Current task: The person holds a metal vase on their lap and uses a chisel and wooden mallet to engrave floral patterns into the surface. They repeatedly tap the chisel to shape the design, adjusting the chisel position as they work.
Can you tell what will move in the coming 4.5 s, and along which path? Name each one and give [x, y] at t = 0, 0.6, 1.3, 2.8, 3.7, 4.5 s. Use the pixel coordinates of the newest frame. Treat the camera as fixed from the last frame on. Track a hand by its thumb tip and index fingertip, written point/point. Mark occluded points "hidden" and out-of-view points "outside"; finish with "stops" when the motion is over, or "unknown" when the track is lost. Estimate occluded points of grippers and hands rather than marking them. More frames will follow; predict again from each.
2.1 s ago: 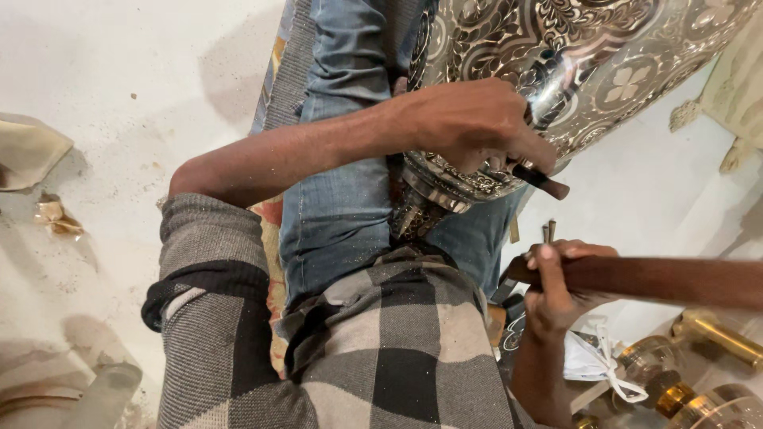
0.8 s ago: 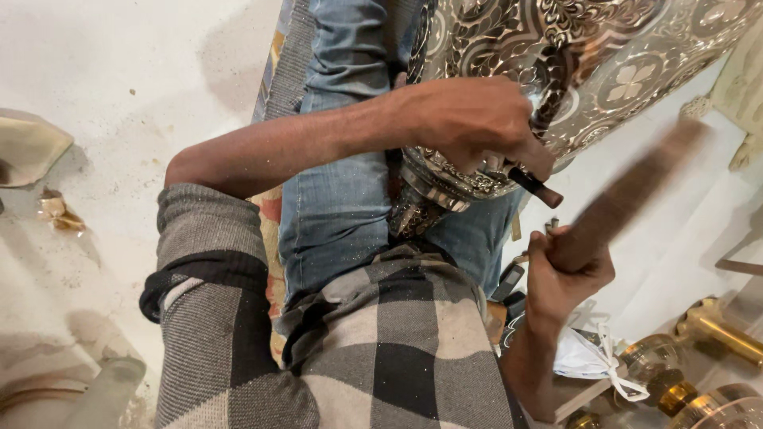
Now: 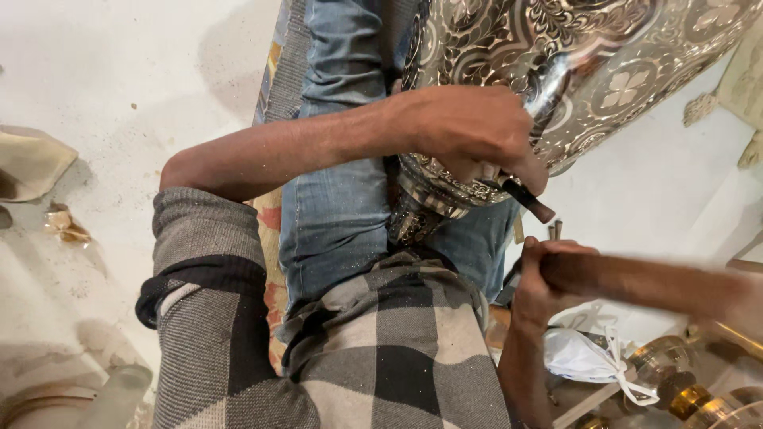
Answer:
wooden stick mallet: [650, 286] [644, 302] [609, 222] [574, 207] [636, 253] [636, 261]
large engraved metal vase: [542, 62] [540, 66] [531, 71] [528, 64] [521, 64] [522, 65]
left hand: [489, 159]/[519, 176] [490, 150]/[513, 173] [473, 161]/[530, 181] [480, 154]/[528, 173] [479, 162]/[525, 182] [488, 160]/[539, 179]
right hand: [534, 238]/[557, 244] [529, 239]/[542, 250] [531, 235]/[541, 252] [542, 230]/[558, 234] [525, 230]/[546, 240] [528, 237]/[548, 244]

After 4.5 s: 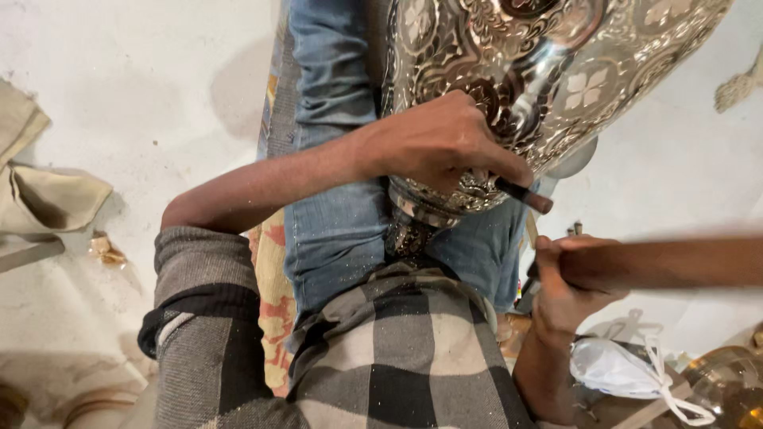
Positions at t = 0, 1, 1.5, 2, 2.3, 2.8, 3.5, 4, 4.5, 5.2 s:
small dark metal chisel: [523, 195] [521, 146] [507, 193] [507, 188] [507, 190] [495, 183] [503, 198] [500, 199] [509, 191] [510, 169]
wooden stick mallet: [662, 265] [604, 214] [576, 207] [667, 252] [603, 199] [541, 192] [642, 267] [576, 226] [645, 278] [569, 203]
left hand: [486, 166]/[538, 183] [485, 156]/[532, 141] [460, 155]/[522, 178] [458, 163]/[516, 175] [454, 163]/[520, 175] [459, 165]/[520, 178] [457, 168]/[518, 186] [450, 169]/[512, 187] [455, 162]/[520, 182] [463, 156]/[522, 150]
right hand: [541, 242]/[562, 249] [517, 241]/[527, 246] [492, 239]/[503, 240] [536, 234]/[549, 258] [531, 232]/[543, 240] [533, 235]/[546, 243] [522, 240]/[533, 254] [518, 239]/[533, 243] [528, 239]/[560, 246] [504, 234]/[517, 238]

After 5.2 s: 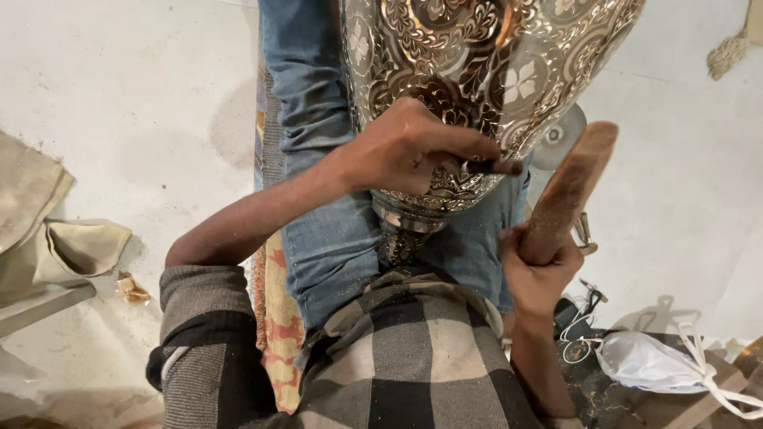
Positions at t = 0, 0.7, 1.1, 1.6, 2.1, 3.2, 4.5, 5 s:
small dark metal chisel: [492, 167] [492, 179] [486, 178] [470, 174] [478, 181] [478, 190] [482, 176] [475, 181]
wooden stick mallet: [568, 193] [545, 172] [639, 191] [514, 173] [620, 220] [526, 197] [583, 197] [526, 181]
large engraved metal vase: [465, 74] [466, 67] [463, 66] [461, 63] [462, 59] [464, 63] [460, 63] [455, 67]
left hand: [446, 160]/[499, 146] [441, 152]/[501, 162] [432, 170]/[495, 158] [427, 160]/[491, 165] [428, 155]/[487, 170] [433, 166]/[492, 177] [420, 168]/[487, 159] [418, 161]/[483, 170]
right hand: [507, 233]/[520, 235] [504, 224]/[522, 218] [529, 216]/[542, 217] [521, 214]/[539, 223] [515, 218]/[540, 220] [509, 222]/[522, 226] [514, 224]/[529, 231] [510, 224]/[526, 224]

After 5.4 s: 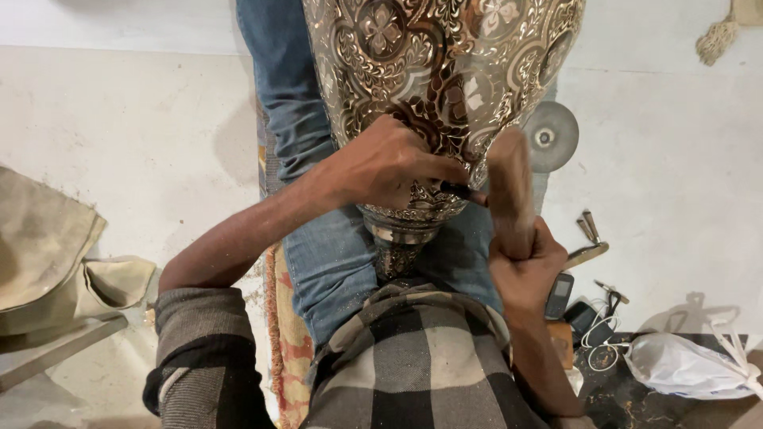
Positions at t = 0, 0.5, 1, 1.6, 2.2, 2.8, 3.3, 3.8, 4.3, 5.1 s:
small dark metal chisel: [463, 192] [449, 152] [461, 172] [462, 175] [462, 177] [462, 179] [463, 181] [463, 183] [467, 169] [458, 165]
wooden stick mallet: [511, 194] [508, 222] [523, 162] [558, 161] [588, 183] [598, 194] [514, 172] [557, 203] [531, 160] [504, 152]
large engraved metal vase: [434, 86] [433, 92] [428, 90] [431, 85] [432, 79] [437, 71] [435, 73] [434, 70] [435, 71] [431, 75]
left hand: [409, 173]/[465, 174] [403, 148]/[453, 135] [413, 157]/[468, 158] [405, 160]/[470, 159] [408, 163]/[466, 160] [410, 167]/[470, 162] [415, 166]/[470, 166] [415, 160]/[471, 162] [413, 156]/[472, 158] [403, 159]/[465, 148]
right hand: [500, 230]/[513, 221] [446, 261]/[457, 255] [489, 226]/[511, 223] [508, 217]/[518, 215] [505, 216]/[516, 217] [506, 217]/[520, 218] [502, 218]/[515, 213] [500, 217]/[508, 215] [506, 209]/[514, 204] [507, 203]/[522, 203]

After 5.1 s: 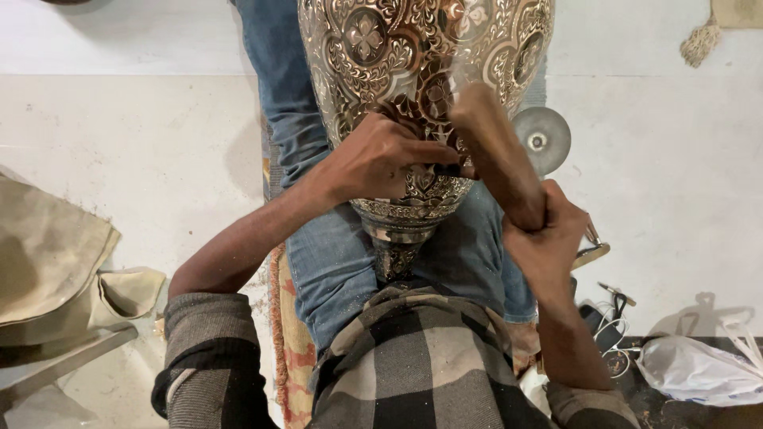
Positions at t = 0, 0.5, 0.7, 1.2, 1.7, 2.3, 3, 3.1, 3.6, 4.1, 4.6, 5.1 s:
small dark metal chisel: [453, 170] [456, 142] [457, 134] [475, 167] [477, 169] [478, 171] [477, 175] [476, 176] [474, 178] [472, 180] [474, 170] [464, 174]
wooden stick mallet: [498, 157] [519, 170] [523, 176] [527, 168] [609, 203] [607, 209] [531, 176] [614, 212] [527, 181] [589, 210] [625, 201] [508, 180]
left hand: [400, 167]/[459, 153] [419, 149]/[461, 130] [426, 151]/[456, 123] [442, 159]/[490, 156] [448, 156]/[498, 161] [447, 158]/[488, 163] [441, 161]/[488, 164] [438, 162]/[485, 166] [442, 157]/[487, 168] [436, 164]/[485, 172] [429, 162]/[486, 164] [429, 164]/[479, 165]
right hand: [504, 207]/[519, 206] [492, 220]/[502, 217] [473, 227]/[485, 225] [493, 209]/[506, 210] [512, 201]/[527, 205] [506, 206]/[521, 219] [503, 205]/[520, 217] [505, 204]/[525, 214] [498, 204]/[514, 207] [495, 202]/[513, 205] [498, 206]/[521, 208] [495, 213]/[510, 206]

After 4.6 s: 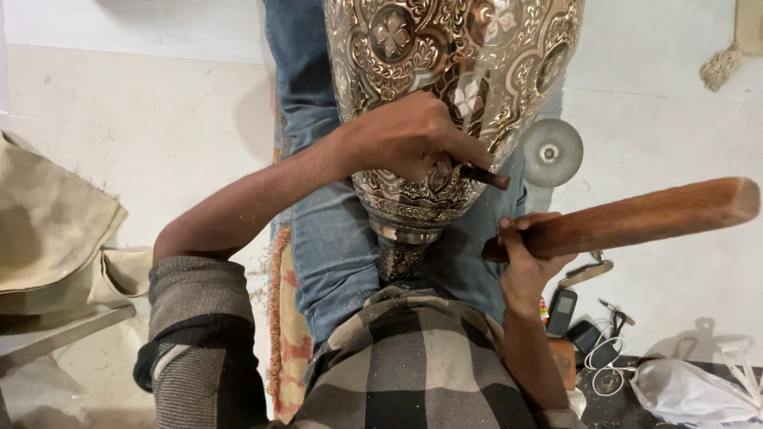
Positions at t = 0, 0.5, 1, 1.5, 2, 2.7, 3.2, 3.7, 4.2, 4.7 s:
wooden stick mallet: [632, 219] [516, 189] [529, 185] [521, 176] [591, 194] [580, 194] [515, 191] [586, 226] [627, 202] [511, 176]
left hand: [439, 165]/[496, 171] [438, 167]/[489, 172] [445, 160]/[498, 162] [438, 164]/[495, 165] [450, 162]/[495, 167] [445, 159]/[496, 174] [446, 163]/[492, 174] [443, 157]/[487, 172] [430, 157]/[485, 162] [423, 158]/[480, 166]
right hand: [504, 214]/[527, 218] [500, 221]/[515, 215] [482, 225]/[493, 227] [510, 212]/[525, 208] [509, 219]/[518, 210] [507, 212]/[524, 208] [496, 217]/[512, 214] [498, 217]/[510, 222] [502, 216]/[516, 218] [494, 218]/[507, 212]

